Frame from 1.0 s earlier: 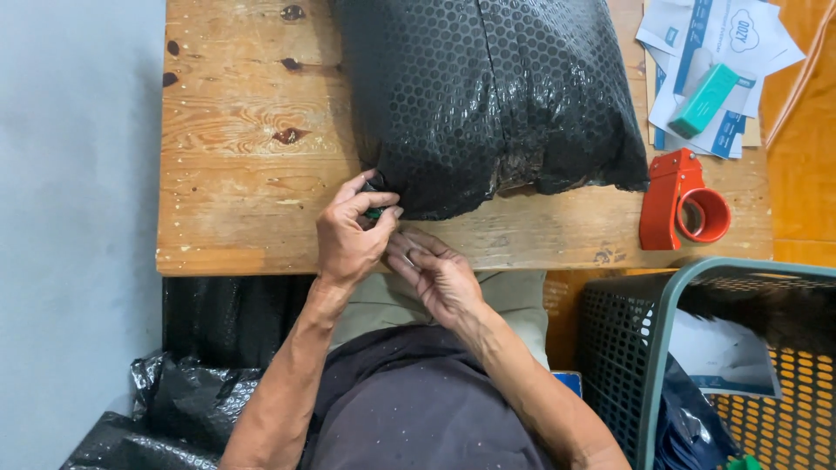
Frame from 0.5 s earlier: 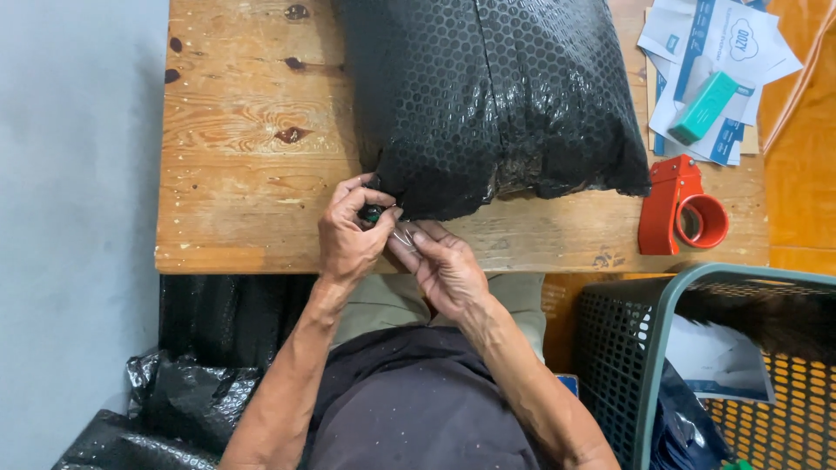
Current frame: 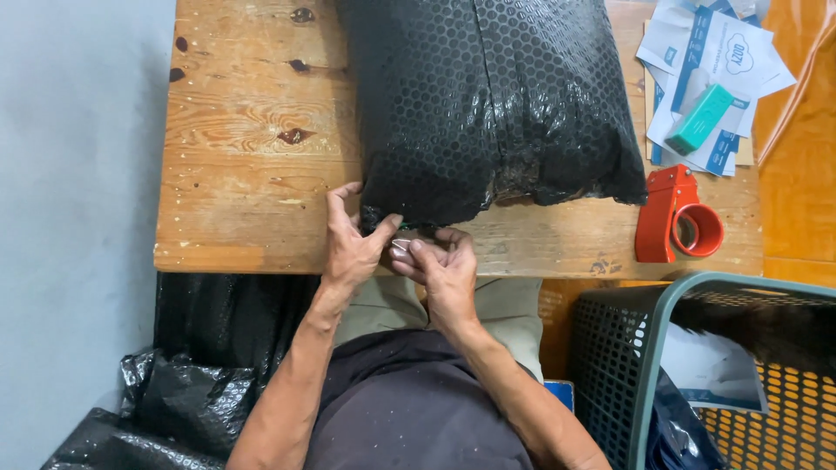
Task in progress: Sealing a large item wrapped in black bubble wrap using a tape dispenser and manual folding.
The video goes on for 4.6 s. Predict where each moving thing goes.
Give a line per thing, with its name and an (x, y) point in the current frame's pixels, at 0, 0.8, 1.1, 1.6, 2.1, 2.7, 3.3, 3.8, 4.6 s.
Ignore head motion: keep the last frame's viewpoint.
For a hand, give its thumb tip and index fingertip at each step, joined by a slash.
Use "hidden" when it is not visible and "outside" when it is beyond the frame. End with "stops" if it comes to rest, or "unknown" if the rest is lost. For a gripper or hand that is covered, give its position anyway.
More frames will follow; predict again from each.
large black bubble-wrapped package: (491, 68) (472, 47) (461, 40) (457, 36) (463, 35) (462, 36) (468, 37) stops
left hand: (396, 215)/(359, 179) (393, 216)/(385, 173) (394, 220)/(409, 205) (395, 216)/(402, 205) (397, 207)/(359, 201) (386, 193)/(362, 200) (374, 192)/(365, 197) (403, 198)/(349, 194) (394, 194)/(380, 196)
right hand: (415, 242)/(436, 232) (418, 244)/(404, 242) (408, 241)/(401, 240) (395, 199)/(434, 174) (397, 193)/(438, 163) (425, 201)/(435, 167) (389, 212)/(432, 163) (425, 193)/(435, 161) (396, 190)/(393, 208)

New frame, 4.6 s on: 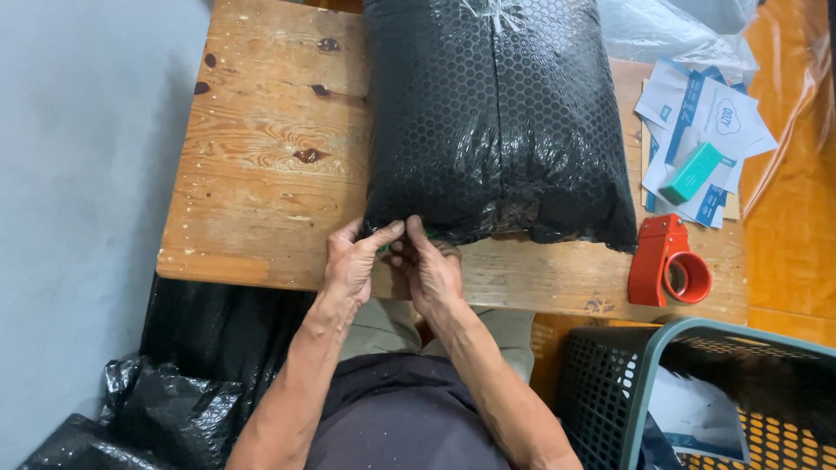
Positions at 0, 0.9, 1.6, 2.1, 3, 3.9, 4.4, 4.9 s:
large black bubble-wrapped package: (492, 82) (486, 82) (488, 84) (488, 85) (488, 89) (435, 124) (442, 119) (477, 142)
left hand: (405, 221)/(391, 222) (404, 218)/(373, 206) (394, 203)/(353, 194) (392, 206)/(363, 205) (376, 214)/(345, 195) (197, 197)/(133, 182) (288, 154)/(193, 125) (383, 229)/(353, 187)
right hand: (407, 217)/(402, 235) (569, 179)/(625, 151) (546, 187)/(598, 147) (545, 190)/(599, 151) (542, 191)/(598, 153) (427, 432)/(414, 354) (551, 241)/(600, 201) (542, 301)/(599, 238)

